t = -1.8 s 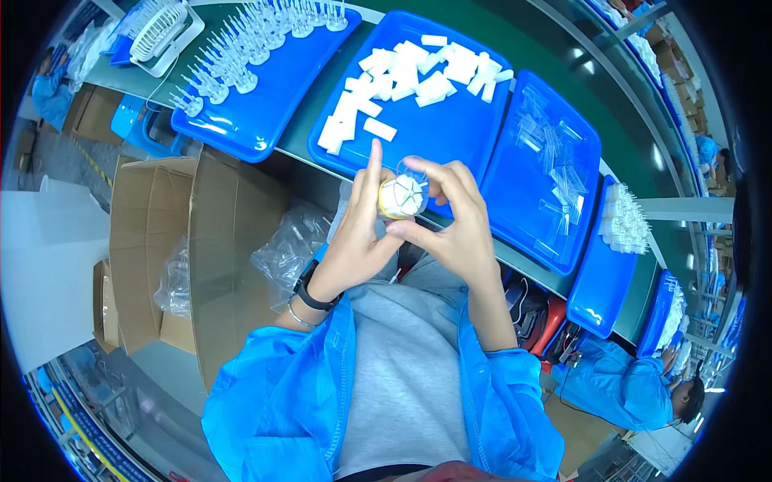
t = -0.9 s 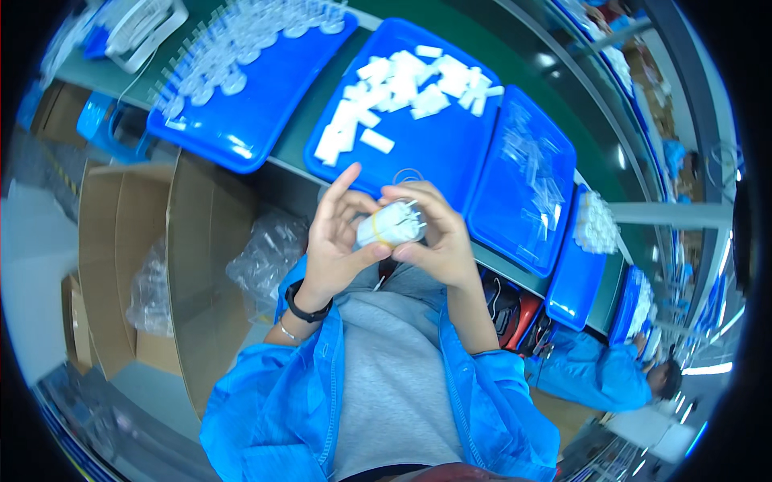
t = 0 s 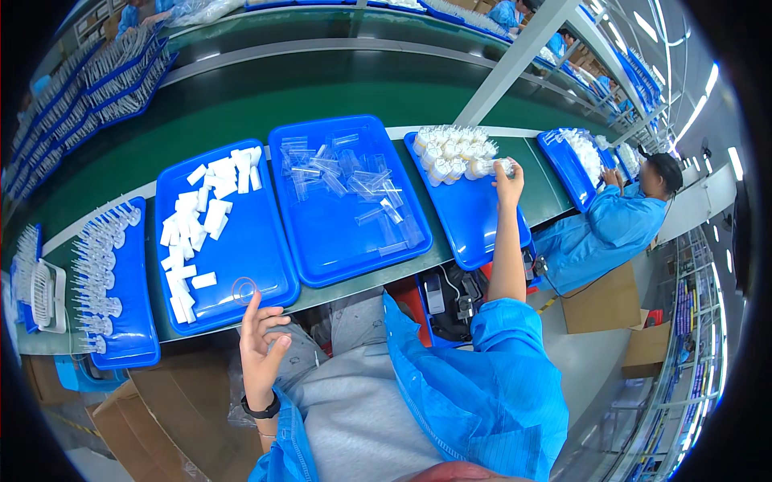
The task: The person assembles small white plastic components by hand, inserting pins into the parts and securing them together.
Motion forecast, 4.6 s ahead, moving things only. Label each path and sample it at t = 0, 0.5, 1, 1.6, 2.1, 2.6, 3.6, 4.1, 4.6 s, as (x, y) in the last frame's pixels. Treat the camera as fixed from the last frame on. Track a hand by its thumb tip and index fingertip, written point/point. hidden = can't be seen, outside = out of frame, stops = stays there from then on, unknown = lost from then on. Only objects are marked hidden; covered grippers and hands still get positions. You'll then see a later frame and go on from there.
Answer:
white parts bundle with yellow rubber band: (503, 169) (488, 171) (469, 169) (469, 169) (469, 169) (469, 169) (469, 169) hidden hidden
white round base with long pins: hidden hidden hidden (116, 312) (151, 301) (196, 310) (222, 323) (224, 322) (230, 332)
white plastic sleeve: (204, 281) (204, 281) (204, 281) (204, 281) (209, 283) (232, 280) (239, 299) (236, 311) (236, 325)
left hand: (291, 337)/(258, 294) (291, 336)/(261, 297) (241, 330)/(215, 298) (130, 304)/(114, 315) (156, 313)/(140, 296) (201, 322)/(191, 290) (227, 337)/(208, 316) (233, 335)/(212, 314) (238, 344)/(220, 320)
right hand: (497, 162)/(507, 158) (484, 161)/(489, 161) (495, 158)/(508, 152) (307, 217)/(293, 196) (221, 283)/(211, 270) (243, 290)/(243, 274) (261, 297)/(253, 285) (263, 305)/(249, 298) (240, 296)/(223, 283)

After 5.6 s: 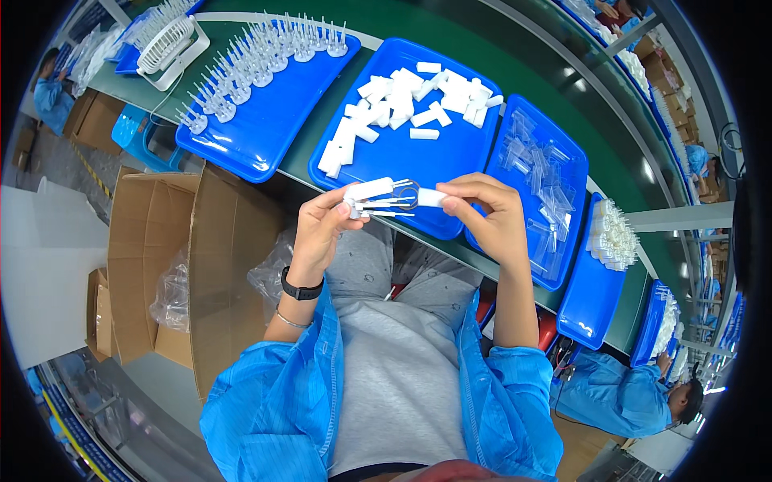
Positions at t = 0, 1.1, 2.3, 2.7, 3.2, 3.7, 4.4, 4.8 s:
white round base with long pins: (359, 202) (360, 207) (374, 211) (377, 212) (361, 209) (367, 218) stops
white plastic sleeve: (373, 189) (374, 191) (391, 198) (396, 198) (374, 195) (379, 208) (388, 217) (392, 222)
white plastic sleeve: (434, 198) (410, 214) (395, 217) (386, 218) (377, 212) (385, 221) (388, 225) (393, 231)
white plastic sleeve: (423, 134) (423, 134) (423, 134) (423, 134) (423, 134) (427, 134) (436, 198) (429, 202)
left hand: (348, 204)/(358, 185) (351, 207)/(359, 189) (370, 215)/(374, 195) (373, 218)/(375, 198) (353, 212)/(359, 191) (352, 210)/(362, 194) (362, 222)/(361, 190) (368, 229)/(366, 193)
right hand: (449, 200)/(444, 184) (427, 221)/(423, 202) (402, 235)/(397, 211) (403, 236)/(392, 211) (402, 209)/(394, 187) (432, 141)/(436, 132) (449, 207)/(451, 192) (444, 212)/(442, 197)

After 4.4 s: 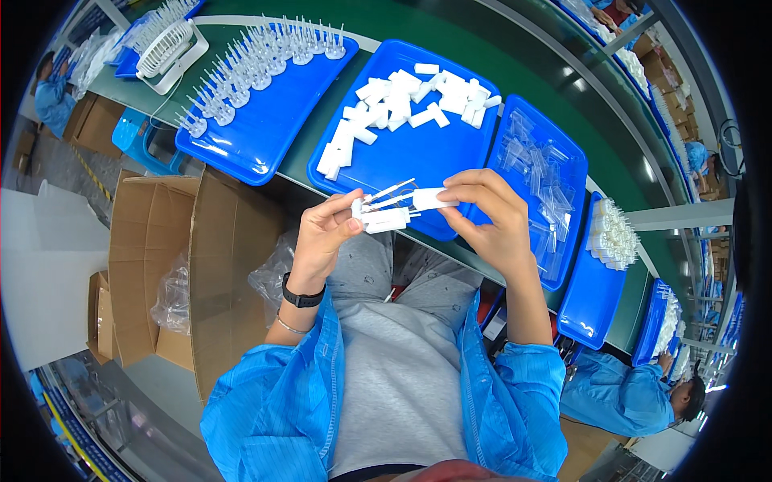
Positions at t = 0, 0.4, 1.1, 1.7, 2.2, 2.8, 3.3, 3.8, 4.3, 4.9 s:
white round base with long pins: (364, 213) (367, 218) (379, 231) (377, 225) (369, 216) (368, 218) (374, 230) (375, 229) (362, 213) (367, 220)
white plastic sleeve: (386, 218) (390, 223) (401, 238) hidden hidden hidden hidden hidden hidden hidden
white plastic sleeve: (386, 227) (391, 232) (402, 245) hidden hidden hidden hidden hidden hidden hidden
white plastic sleeve: (433, 199) (426, 203) (399, 222) (393, 216) (389, 214) (388, 220) (394, 237) hidden hidden hidden
white plastic sleeve: (438, 114) (438, 114) (438, 114) (438, 114) (447, 125) (430, 199) (394, 217) (397, 222) (379, 205) hidden
white plastic sleeve: (421, 118) (421, 118) (421, 118) (421, 118) (421, 118) (421, 118) (421, 118) (421, 118) (428, 171) (430, 196)
left hand: (360, 223)/(359, 191) (366, 230)/(363, 195) (379, 243)/(379, 205) (378, 238)/(378, 202) (361, 219)/(364, 192) (366, 229)/(363, 196) (372, 240)/(374, 206) (372, 238)/(378, 206) (361, 227)/(357, 189) (369, 235)/(363, 197)
right hand: (446, 207)/(448, 193) (441, 213)/(438, 198) (424, 234)/(413, 223) (432, 140)/(429, 117) (456, 137)/(453, 119) (446, 206)/(443, 192) (424, 232)/(410, 222) (422, 142)/(420, 123) (445, 170)/(435, 163) (445, 193)/(436, 188)

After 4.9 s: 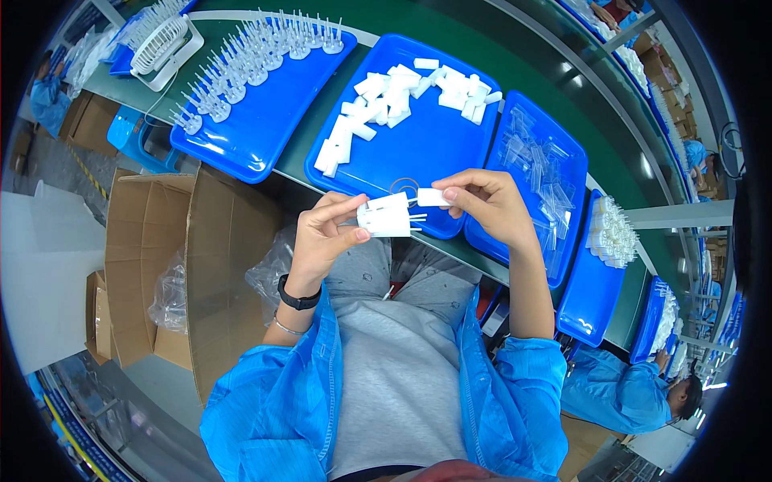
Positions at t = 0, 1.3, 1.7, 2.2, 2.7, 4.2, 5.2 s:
white plastic sleeve: (434, 196) (431, 201) (431, 204) (432, 206) (421, 209) hidden hidden
left hand: (368, 234)/(362, 195) (380, 241)/(379, 204) unknown
right hand: (446, 191)/(437, 185) (439, 181)/(430, 176) (447, 200)/(437, 191) (440, 218)/(436, 197) (445, 221)/(437, 202) (505, 162)/(503, 142) (503, 159)/(511, 124)

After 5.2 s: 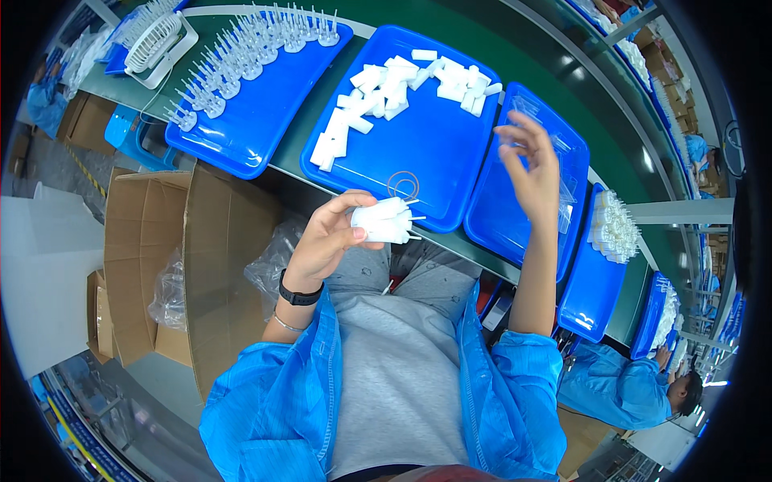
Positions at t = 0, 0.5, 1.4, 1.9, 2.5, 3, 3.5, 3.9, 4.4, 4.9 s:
white round base with long pins: (365, 223) (366, 225) (367, 224) (369, 228) (368, 226) (367, 225) (364, 226) (362, 227) (357, 218) (366, 240)
clear plastic sleeve: (515, 140) (425, 221) (441, 210) (437, 214) (428, 212) (419, 221) (417, 221) (413, 225) (423, 213) (394, 226)
left hand: (367, 231)/(375, 200) (379, 235)/(386, 205) (380, 231)/(375, 214) (386, 233)/(382, 217) (384, 230)/(382, 215) (382, 226)/(383, 210) (384, 226)/(385, 209) (382, 224)/(383, 210) (346, 210)/(362, 187) (351, 230)/(373, 213)
right hand: (502, 151)/(510, 115) (421, 242)/(408, 197) (431, 226)/(431, 195) (428, 225)/(430, 196) (433, 225)/(437, 195) (423, 237)/(429, 206) (422, 236)/(428, 211) (414, 241)/(425, 217) (429, 226)/(430, 203) (408, 232)/(401, 211)

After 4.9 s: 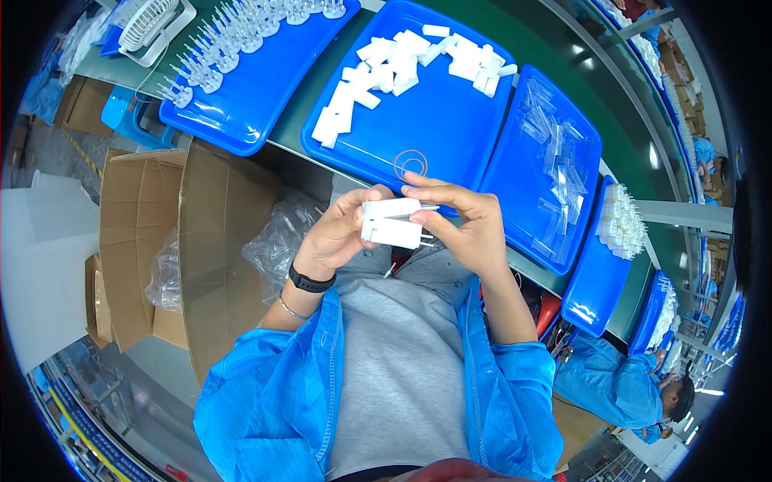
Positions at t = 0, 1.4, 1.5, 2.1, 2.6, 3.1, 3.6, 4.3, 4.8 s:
white round base with long pins: (372, 222) (380, 207) (382, 207) (381, 210) (381, 213) (382, 213) (378, 211) (376, 213) (367, 202)
clear plastic sleeve: hidden (508, 169) (466, 192) (434, 206) (421, 207) (434, 208) (429, 214) (415, 215) (435, 204)
left hand: (356, 211)/(380, 194) (384, 222)/(389, 187) (387, 225)/(392, 189) (392, 220)/(395, 193) (400, 227)/(400, 201) (399, 222)/(401, 202) (397, 217)/(401, 198) (396, 217)/(396, 204) (359, 190)/(375, 170)
right hand: (417, 215)/(412, 192) (516, 176)/(527, 146) (475, 207)/(479, 176) (438, 219)/(439, 188) (424, 222)/(428, 186) (445, 208)/(452, 184) (435, 231)/(442, 199) (431, 227)/(432, 202) (448, 220)/(445, 191)

